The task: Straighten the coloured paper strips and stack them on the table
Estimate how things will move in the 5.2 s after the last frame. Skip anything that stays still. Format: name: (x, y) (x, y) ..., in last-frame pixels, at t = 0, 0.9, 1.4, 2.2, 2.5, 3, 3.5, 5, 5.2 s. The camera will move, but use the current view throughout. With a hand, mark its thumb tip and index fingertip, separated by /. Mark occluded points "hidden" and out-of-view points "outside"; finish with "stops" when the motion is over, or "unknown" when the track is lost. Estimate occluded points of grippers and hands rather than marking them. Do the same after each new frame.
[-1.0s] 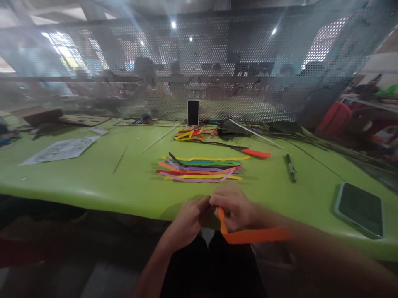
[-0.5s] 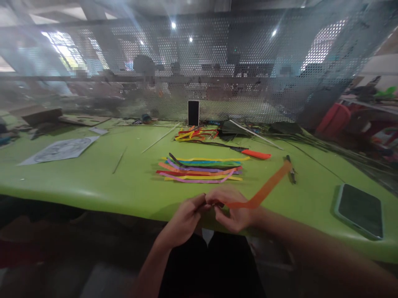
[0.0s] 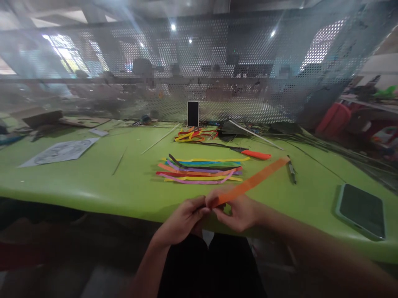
orange paper strip: (248, 185) (241, 171) (228, 162) (238, 166) (238, 166) (237, 167) (246, 176) (252, 192) (235, 182)
left hand: (211, 207)/(213, 214) (214, 207)/(208, 218) (214, 208)/(212, 221) (216, 212)/(215, 222) (216, 210)/(218, 221) (216, 212)/(215, 222) (214, 209)/(214, 220) (212, 205)/(206, 217) (207, 209)/(201, 220)
right hand: (215, 213)/(212, 212) (211, 208)/(213, 208) (211, 210)/(220, 208) (218, 211)/(223, 210) (218, 212)/(225, 209) (218, 213)/(223, 213) (215, 210)/(217, 209) unknown

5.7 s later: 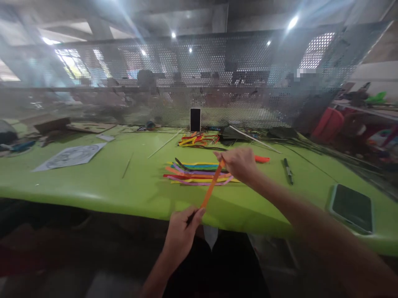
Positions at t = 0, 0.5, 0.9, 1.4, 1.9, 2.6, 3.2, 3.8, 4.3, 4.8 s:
orange paper strip: (213, 182) (194, 159) (209, 168) (203, 172) (214, 173) (215, 174) (215, 175) (213, 174) (213, 174) (199, 160)
left hand: (204, 207)/(196, 226) (192, 177)/(188, 192) (197, 184)/(195, 193) (196, 188)/(195, 194) (203, 186)/(205, 188) (205, 189)/(207, 191) (205, 191)/(208, 190) (206, 188)/(205, 190) (206, 188)/(206, 190) (193, 178)/(197, 178)
right hand: (213, 151)/(226, 164) (193, 135)/(201, 140) (213, 139)/(222, 144) (238, 161)/(236, 157) (236, 171)/(236, 168) (232, 171)/(233, 170) (232, 170)/(234, 170) (232, 174)/(232, 173) (232, 173)/(233, 171) (245, 157)/(244, 155)

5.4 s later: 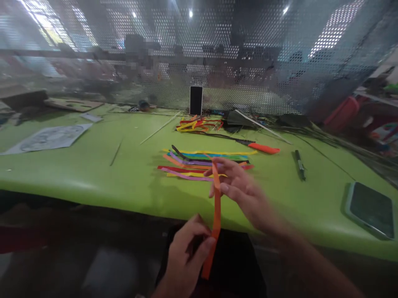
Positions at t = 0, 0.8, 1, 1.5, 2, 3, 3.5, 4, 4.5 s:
orange paper strip: (217, 217) (219, 232) (239, 248) (231, 235) (240, 257) (239, 250) (248, 254) (233, 240) (238, 240)
left hand: (210, 235)/(210, 243) (205, 260)/(203, 277) (204, 265)/(212, 242) (222, 246)/(222, 261) (224, 266)/(222, 273) (229, 265)/(226, 278) (233, 271)/(232, 284) (226, 252)/(224, 265) (229, 254)/(229, 264)
right hand: (216, 186)/(211, 165) (236, 186)/(231, 184) (238, 210)/(235, 209) (224, 249)/(219, 251) (225, 273)/(222, 266) (224, 262)/(231, 265) (236, 280)/(239, 275) (224, 250)/(218, 246) (232, 240)/(227, 243)

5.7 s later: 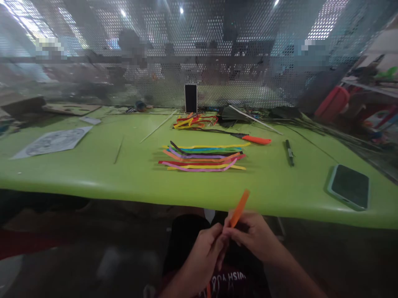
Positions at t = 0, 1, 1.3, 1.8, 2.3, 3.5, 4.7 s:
orange paper strip: (234, 220) (231, 224) (238, 226) (242, 224) (246, 222) (247, 219) (246, 228)
left hand: (228, 227)/(225, 249) (233, 239)/(236, 260) (234, 244)/(236, 251) (233, 237)/(234, 256) (235, 246)/(235, 248) (234, 252)/(236, 254) (236, 260)/(237, 270)
right hand: (222, 226)/(225, 234) (221, 241)/(225, 243) (226, 237)/(230, 244) (222, 240)/(229, 243) (229, 237)/(235, 241) (226, 238)/(235, 243) (229, 254)/(235, 254)

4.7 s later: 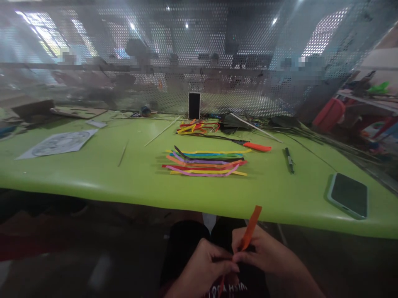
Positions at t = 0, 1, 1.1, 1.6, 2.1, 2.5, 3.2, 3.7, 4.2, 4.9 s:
orange paper strip: (248, 235) (247, 241) (256, 238) (250, 217) (253, 212) (249, 213) (254, 211) (251, 214) (258, 212) (256, 209)
left hand: (238, 268)/(239, 279) (242, 262)/(242, 273) (241, 263)/(240, 274) (230, 247)/(236, 255) (229, 247)/(233, 250) (229, 248)/(232, 254) (230, 250)/(233, 254) (230, 245)/(229, 263) (232, 245)/(232, 265) (229, 255)/(232, 257)
right hand: (231, 261)/(237, 262) (228, 258)/(232, 265) (228, 256)/(234, 263) (222, 241)/(225, 245) (226, 234)/(229, 246) (225, 241)/(226, 242) (225, 242)/(230, 251) (222, 247)/(226, 249) (223, 243)/(229, 252) (226, 243)/(232, 250)

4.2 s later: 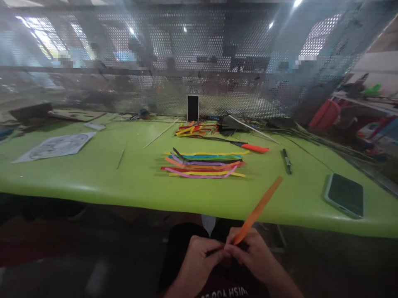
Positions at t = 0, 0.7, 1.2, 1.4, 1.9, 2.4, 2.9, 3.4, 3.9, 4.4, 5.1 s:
orange paper strip: (256, 213) (255, 210) (247, 211) (254, 213) (255, 208) (259, 213) (259, 208) (246, 230) (249, 216) (232, 213) (235, 213)
left hand: (231, 247)/(231, 267) (229, 257)/(231, 259) (232, 259)/(229, 271) (230, 257)/(231, 269) (230, 261)/(231, 268) (234, 259)/(234, 272) (230, 245)/(231, 267) (223, 248)/(220, 256) (209, 247)/(203, 264) (214, 241)/(217, 219) (225, 224)/(227, 235)
right hand: (222, 245)/(228, 254) (225, 245)/(231, 252) (222, 254)/(228, 257) (222, 252)/(229, 258) (227, 250)/(232, 254) (227, 260)/(231, 260) (223, 245)/(229, 251) (252, 216)/(247, 225) (265, 193)/(262, 202) (235, 205)/(232, 204) (233, 222)/(229, 218)

